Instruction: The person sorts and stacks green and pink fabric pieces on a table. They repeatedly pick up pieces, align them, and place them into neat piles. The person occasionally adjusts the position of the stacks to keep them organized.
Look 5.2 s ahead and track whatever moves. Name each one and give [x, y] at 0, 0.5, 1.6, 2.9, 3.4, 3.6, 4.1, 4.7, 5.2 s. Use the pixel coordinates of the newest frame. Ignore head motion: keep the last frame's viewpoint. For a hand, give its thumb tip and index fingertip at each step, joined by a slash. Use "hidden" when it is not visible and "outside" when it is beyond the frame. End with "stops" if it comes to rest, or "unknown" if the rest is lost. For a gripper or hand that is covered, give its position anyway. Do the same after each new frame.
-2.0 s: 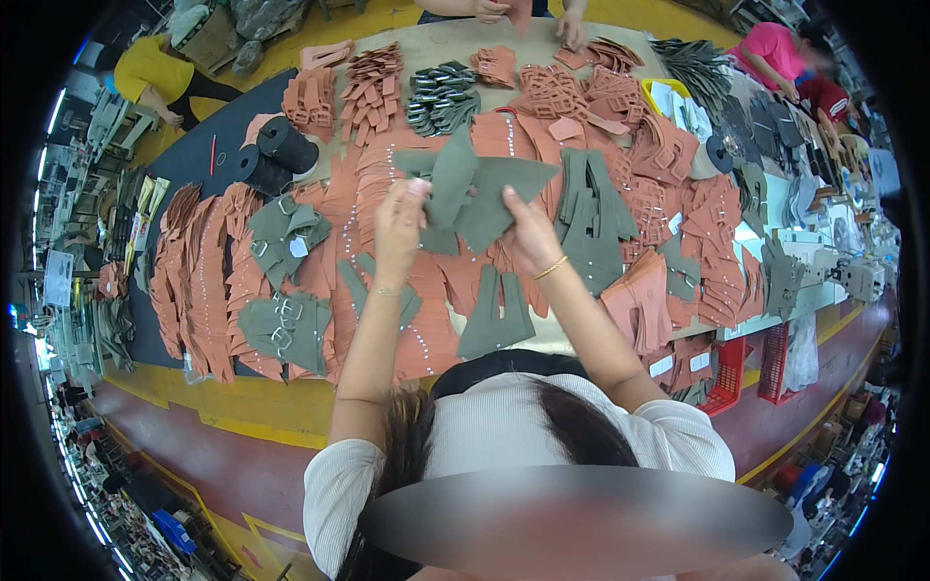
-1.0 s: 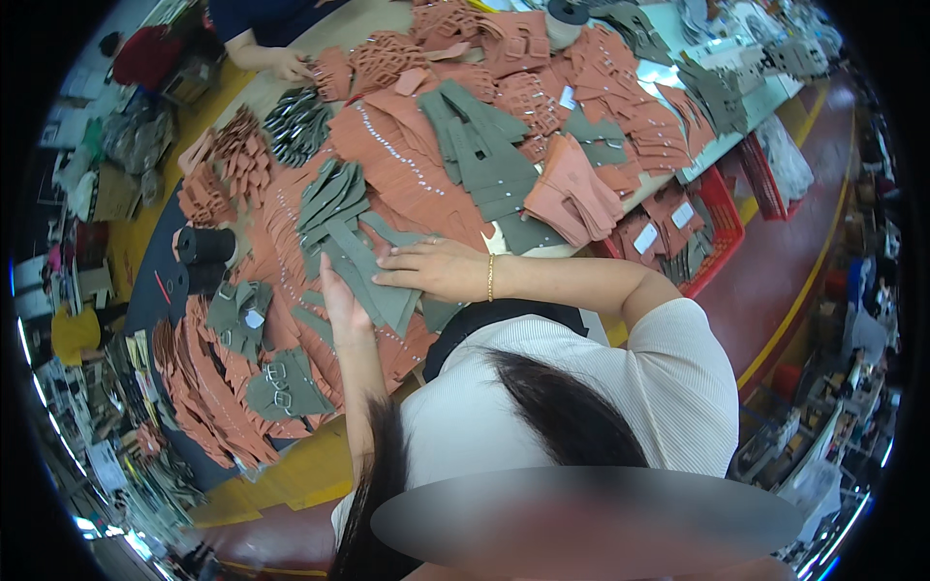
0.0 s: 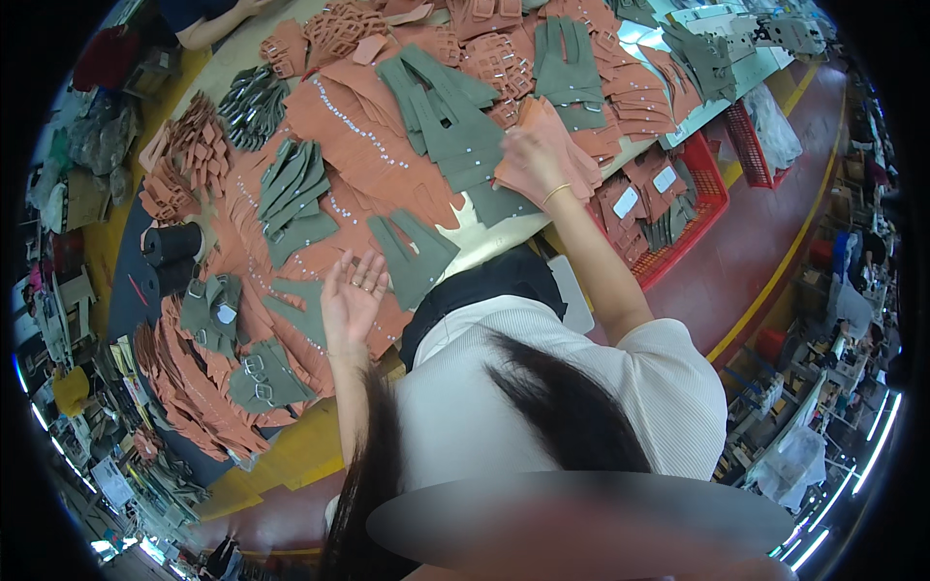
green slotted fabric piece: [462, 141] [462, 141] [462, 141] [462, 141] [462, 141] [458, 136] [400, 256] [396, 254] [398, 263]
left hand: [336, 263]/[352, 252] [359, 296]/[371, 291] [387, 296]/[394, 291] [392, 292]/[399, 291] [406, 284]/[409, 282] [404, 278]/[411, 277] [396, 279]/[406, 271] [399, 267]/[408, 264] [401, 271]/[409, 267]
right hand: [516, 136]/[509, 132] [441, 245]/[438, 240] [511, 233]/[505, 238] [500, 202]/[493, 197] [493, 171]/[489, 175] [484, 167]/[482, 171] [419, 263]/[417, 273] [389, 265]/[393, 288] [334, 207]/[338, 200]

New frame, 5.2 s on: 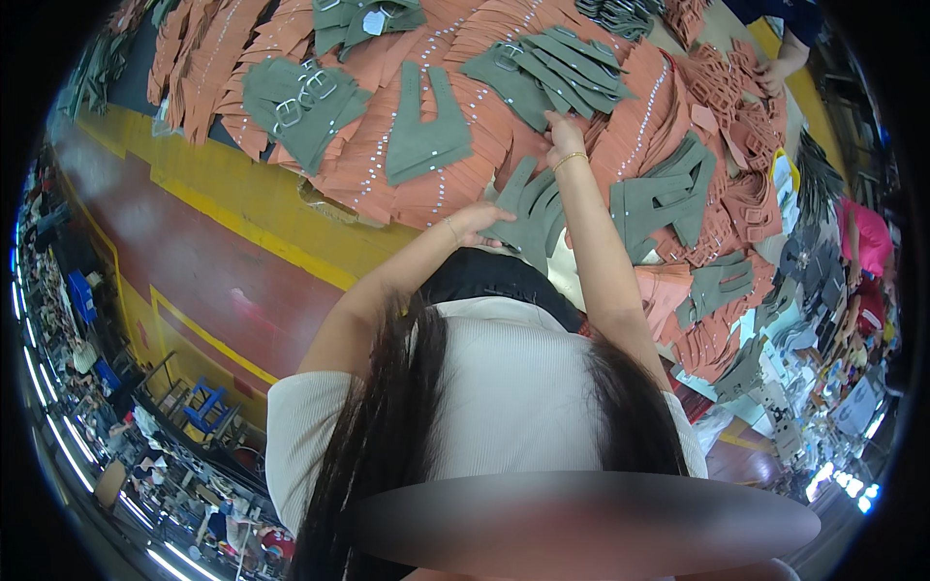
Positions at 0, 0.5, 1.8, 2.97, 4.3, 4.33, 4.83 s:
green piece with buckles: [513, 83] [515, 80] [513, 149] [319, 101] stops
left hand: [516, 215]/[515, 215] [517, 215]/[517, 218] [499, 203]/[500, 199] [327, 125]/[318, 149] [476, 218]/[469, 197] [473, 213]/[465, 193] [394, 150]/[379, 140]
right hand: [545, 112]/[548, 112] [552, 100]/[555, 92] [554, 168]/[552, 160] [562, 229]/[558, 225] [591, 275]/[578, 272] [592, 276]/[580, 273] [616, 281]/[610, 281]

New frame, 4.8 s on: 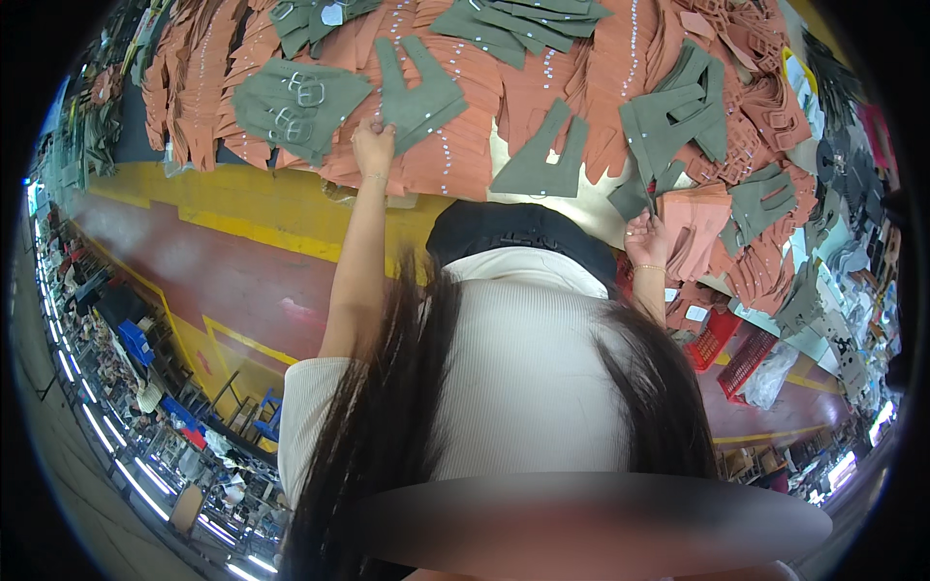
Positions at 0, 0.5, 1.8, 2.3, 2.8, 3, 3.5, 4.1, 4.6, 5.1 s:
green slotted fabric piece: [417, 97] [384, 95] [409, 105] stops
green slotted fabric piece: [657, 128] [494, 97] [480, 100] [457, 135] [448, 118] [450, 118] [454, 117] hidden hidden hidden
green slotted fabric piece: [634, 196] [634, 196] [643, 195] [527, 98] [486, 113] [490, 109] [490, 105] [463, 127] hidden hidden
green piece with buckles: hidden hidden hidden hidden outside outside outside [500, 55] [427, 98] [311, 105]
left hand: [393, 126]/[377, 121] [343, 92]/[342, 91] [456, 129]/[456, 119] [442, 121]/[468, 130] [453, 121]/[466, 132] [460, 126]/[467, 135] [462, 127]/[471, 136] [455, 118]/[474, 124] [431, 130]/[440, 115] [350, 129]/[343, 121]
right hand: [651, 214]/[646, 214] [511, 126]/[494, 137] [647, 225]/[640, 219] [556, 153]/[546, 151] [508, 150]/[512, 165] [548, 59]/[530, 61] outside [527, 56]/[509, 65] [474, 116]/[477, 127] [443, 110]/[442, 120]

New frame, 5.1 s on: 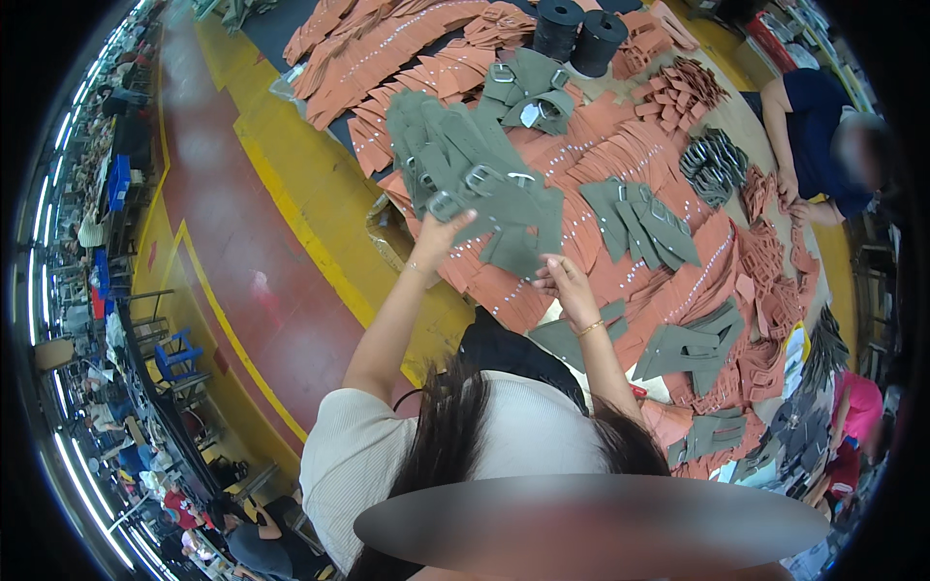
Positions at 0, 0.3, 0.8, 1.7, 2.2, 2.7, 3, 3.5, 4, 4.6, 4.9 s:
green slotted fabric piece: [520, 240] [520, 240] [520, 240] [544, 247] [563, 253] [545, 252] [543, 251] [544, 250] [546, 252] [540, 217] hidden
green piece with buckles: [610, 218] [610, 218] [610, 218] [610, 218] [610, 218] [610, 218] [610, 218] [610, 218] [617, 209] [559, 258] [520, 226]
left hand: [474, 215]/[469, 201] [466, 199]/[453, 195] [456, 238]/[440, 243] [511, 244]/[510, 231] [527, 258]/[529, 240] [514, 263]/[515, 253] [514, 264]/[515, 259] [516, 263]/[517, 259] [518, 260]/[520, 260] [538, 266]/[537, 257] [492, 240]/[487, 223]
right hand: [553, 260]/[542, 263] [570, 299]/[561, 299] [593, 344]/[585, 342] [611, 382]/[605, 374] [641, 270]/[632, 262] [608, 258]/[600, 253] [606, 236]/[601, 232] [604, 240]/[599, 241] [619, 225]/[611, 226] [556, 281]/[550, 285] [577, 315]/[566, 316]

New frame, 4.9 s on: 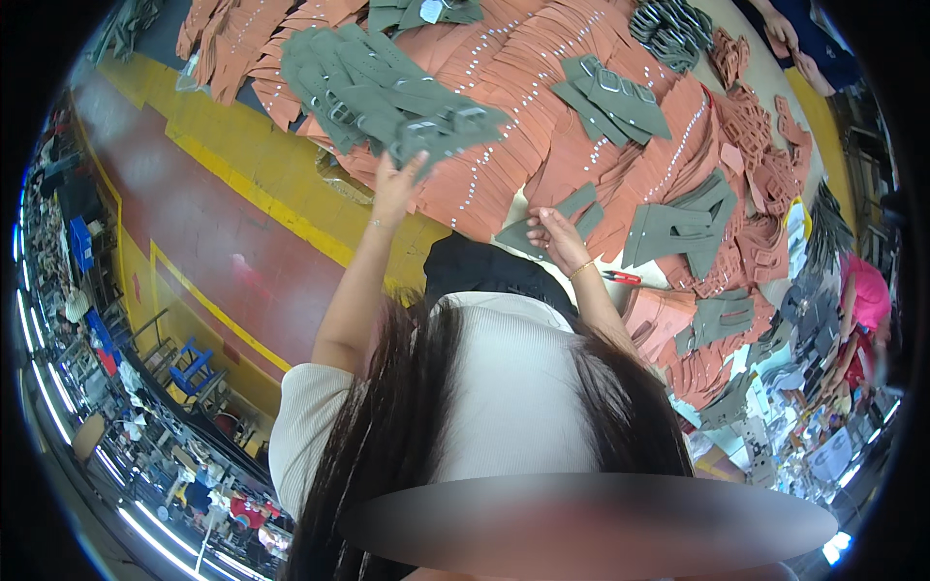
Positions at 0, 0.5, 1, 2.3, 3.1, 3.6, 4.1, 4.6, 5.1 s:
green piece with buckles: [443, 131] [410, 111] stops
green slotted fabric piece: [663, 232] [663, 232] [663, 232] [663, 232] [598, 224] [558, 222] [553, 225] [528, 204] [500, 126]
green piece with buckles: hidden hidden hidden hidden [592, 111] [592, 111] [592, 111] [600, 109] [551, 217]
left hand: [424, 153]/[416, 136] [388, 138]/[372, 164] [522, 227]/[517, 210] [488, 174]/[479, 169] [525, 183]/[533, 217] [542, 223]/[539, 223] [537, 225]/[537, 223] [507, 202]/[510, 196] [478, 146]/[481, 138]
right hand: [544, 210]/[532, 212] [599, 265]/[592, 264] [632, 255]/[634, 251] [587, 254]/[604, 248] [629, 239]/[637, 235] [600, 207]/[606, 198] [622, 114]/[604, 113] [637, 115]/[626, 106] [556, 237]/[535, 247]

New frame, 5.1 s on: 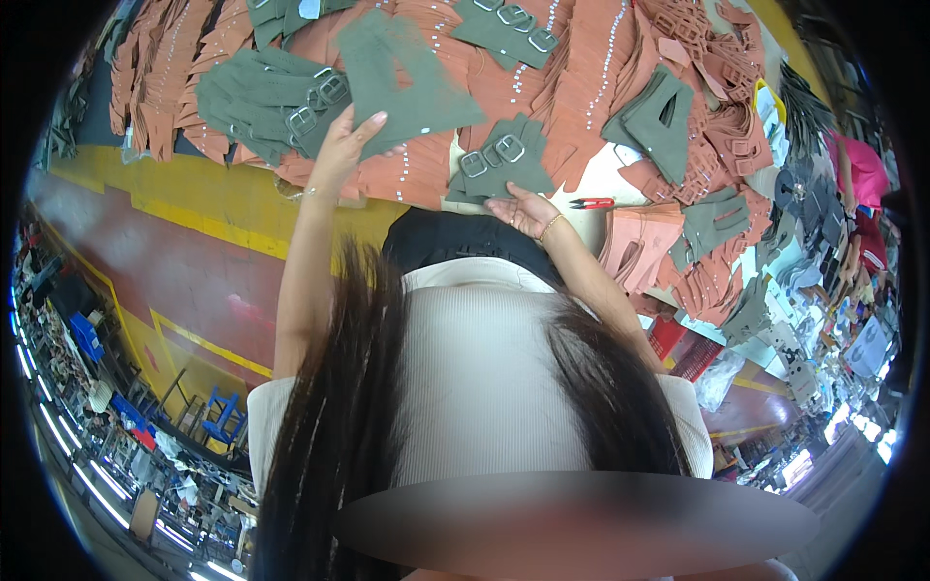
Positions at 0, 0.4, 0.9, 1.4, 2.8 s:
green slotted fabric piece: [404, 87] [422, 81] [422, 105] [387, 86] hidden
green piece with buckles: [506, 29] [506, 29] [512, 22] [425, 106] [351, 99]
left hand: [382, 113]/[388, 105] [409, 108]/[416, 97] [406, 127]/[414, 122] [370, 110]/[413, 113] [342, 137]/[348, 162]
right hand: [510, 181]/[492, 197] [533, 91]/[512, 96] [523, 29]/[514, 31] [442, 111]/[448, 122] [435, 226]/[410, 174]

